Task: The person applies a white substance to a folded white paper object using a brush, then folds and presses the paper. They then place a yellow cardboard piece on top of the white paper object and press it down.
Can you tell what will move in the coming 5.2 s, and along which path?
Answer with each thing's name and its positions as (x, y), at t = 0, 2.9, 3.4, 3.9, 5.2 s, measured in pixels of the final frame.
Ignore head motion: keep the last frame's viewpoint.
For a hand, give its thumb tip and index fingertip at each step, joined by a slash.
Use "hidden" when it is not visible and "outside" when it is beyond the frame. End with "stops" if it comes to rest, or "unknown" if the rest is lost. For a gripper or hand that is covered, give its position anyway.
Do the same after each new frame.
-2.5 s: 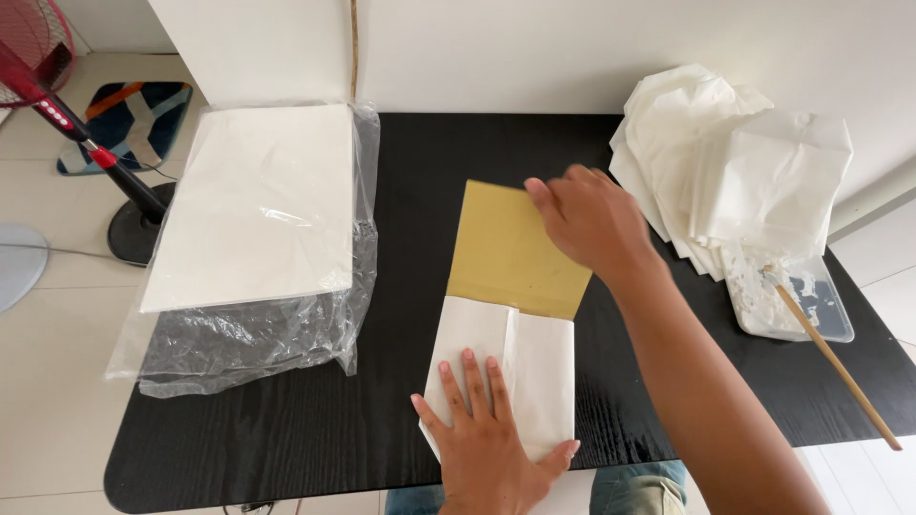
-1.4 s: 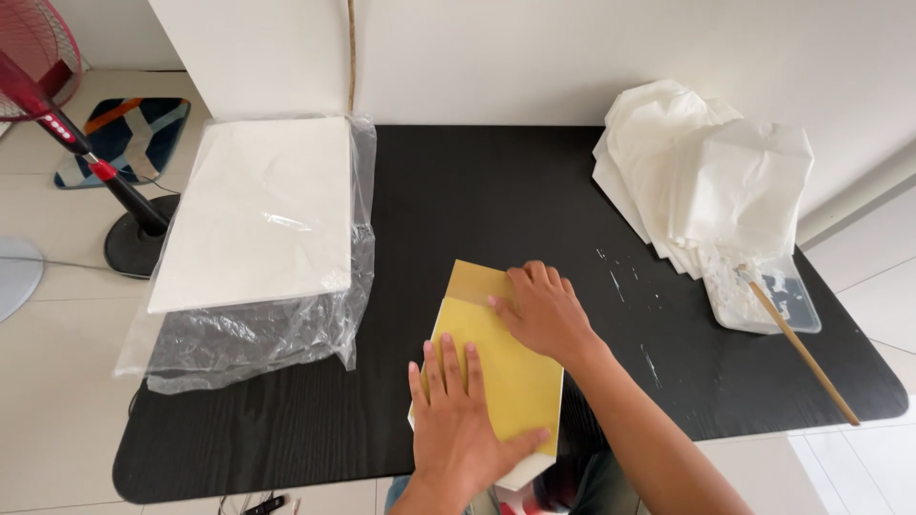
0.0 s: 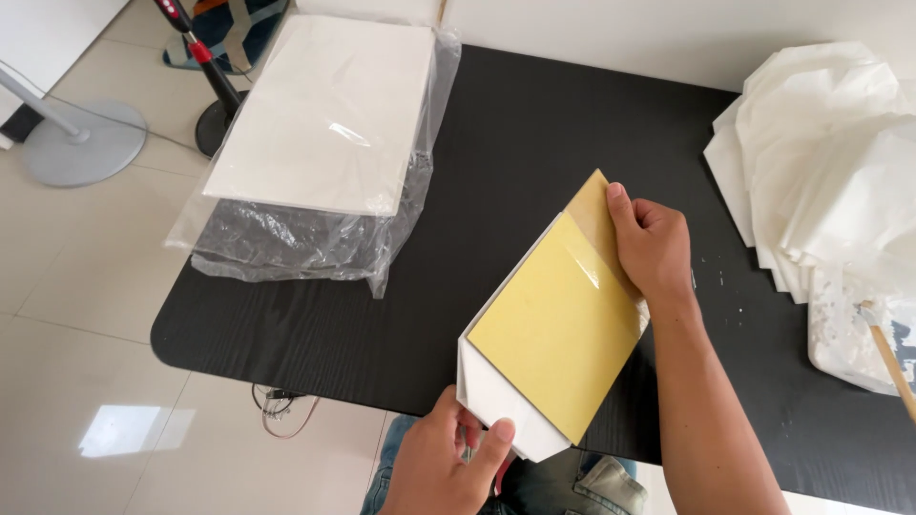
yellow cardboard template: (555, 318) (550, 346) (567, 331) (586, 233) (586, 102)
folded white paper bag: (504, 403) (511, 444) (522, 426) (529, 331) (568, 230)
right hand: (611, 185)/(648, 239) (584, 217)/(585, 263) (620, 192)/(650, 247) (668, 182)/(695, 197) (587, 246)/(592, 216)

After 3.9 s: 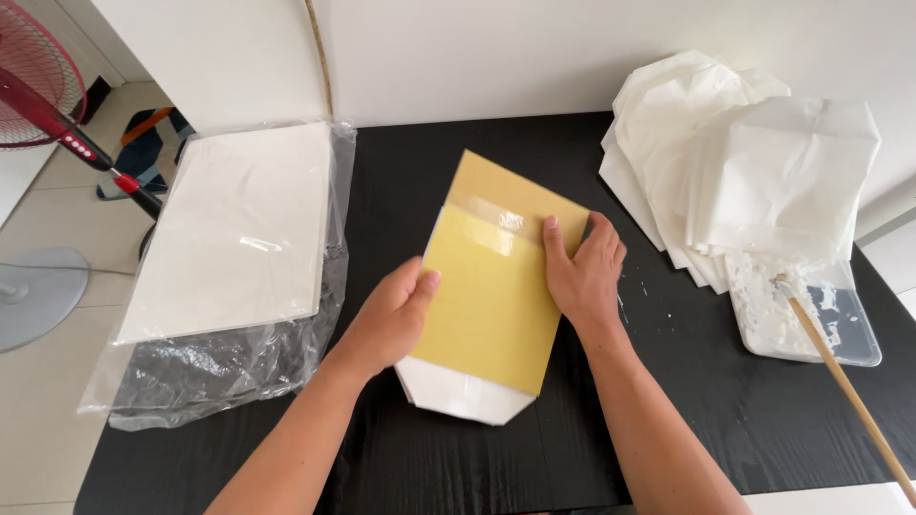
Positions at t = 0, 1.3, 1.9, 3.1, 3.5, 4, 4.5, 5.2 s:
yellow cardboard template: (494, 283) (452, 169) (444, 168) (450, 217) (453, 244) (471, 205) (530, 215) (529, 252)
folded white paper bag: (465, 395) (475, 291) (473, 283) (462, 323) (464, 341) (456, 292) (449, 320) (457, 365)
left hand: (427, 277)/(438, 296) (421, 262)/(422, 250) (450, 301)/(433, 263) (424, 309)/(377, 214) (425, 328)/(383, 238) (410, 325)/(392, 234) (374, 314)/(395, 261) (489, 361)/(481, 301)
right hand: (549, 219)/(585, 222) (492, 299)/(493, 267) (477, 282)/(498, 238) (487, 317)/(524, 219) (483, 328)/(490, 239) (526, 225)/(524, 207) (576, 199)/(592, 173) (570, 224)/(580, 209)

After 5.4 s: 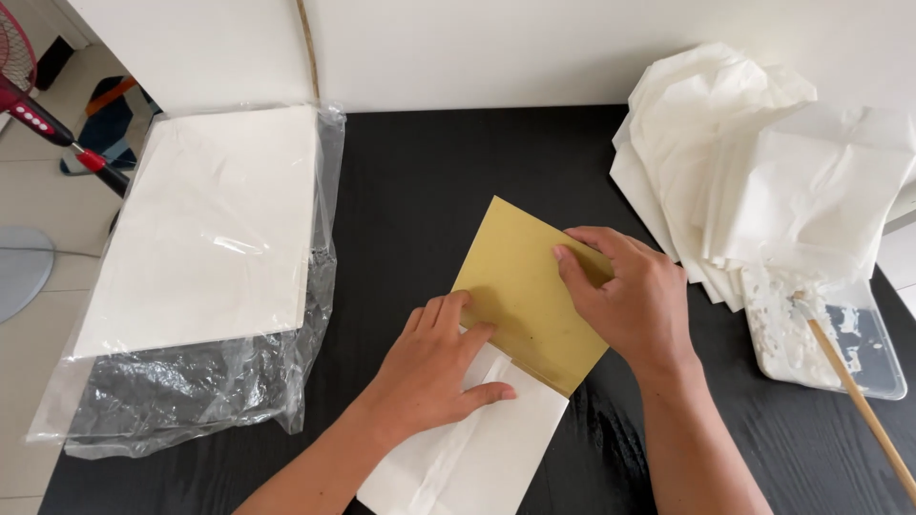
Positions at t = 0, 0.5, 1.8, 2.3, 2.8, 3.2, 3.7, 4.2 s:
yellow cardboard template: (527, 296) (518, 299) (524, 325) (459, 369) (459, 360) (476, 378) (499, 390) (502, 415)
folded white paper bag: (465, 436) (460, 444) (451, 402) (404, 450) (406, 446) (405, 457) (430, 482) (471, 510)
left hand: (515, 392)/(486, 335) (518, 413)/(475, 356) (439, 496)/(394, 422) outside/(410, 491) unknown
right hand: (567, 251)/(571, 240) (557, 251)/(562, 237) (591, 311)/(526, 296) (429, 368)/(454, 291) (474, 313)/(512, 258) (491, 305)/(534, 278) (514, 253)/(563, 295) (497, 262)/(544, 309)

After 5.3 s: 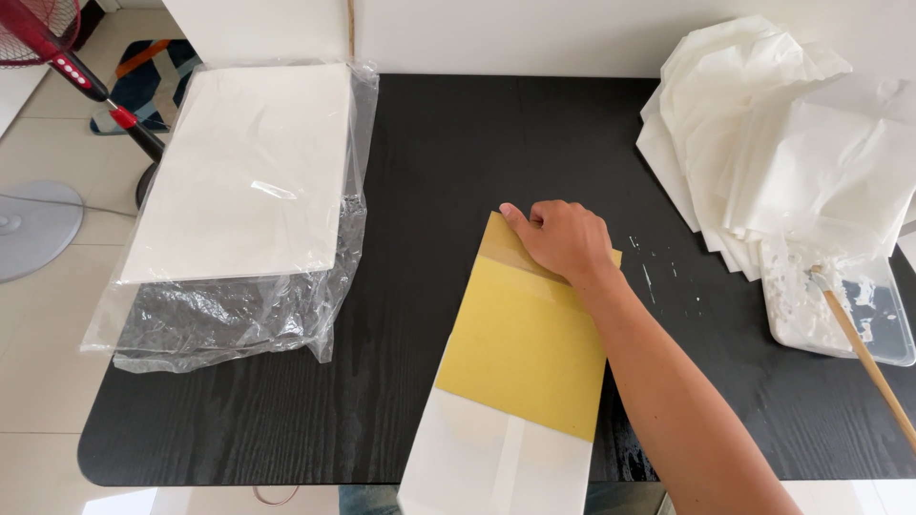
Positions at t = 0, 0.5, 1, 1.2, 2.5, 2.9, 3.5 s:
yellow cardboard template: (525, 336) (508, 333) (526, 287) (526, 287) (526, 287) (526, 287) (518, 324)
folded white paper bag: hidden hidden (493, 364) (625, 311) (873, 127) (877, 163) (872, 170)
right hand: (510, 206)/(536, 246) (506, 211)/(534, 209) (603, 331)/(578, 283) (709, 339)/(710, 308) unknown

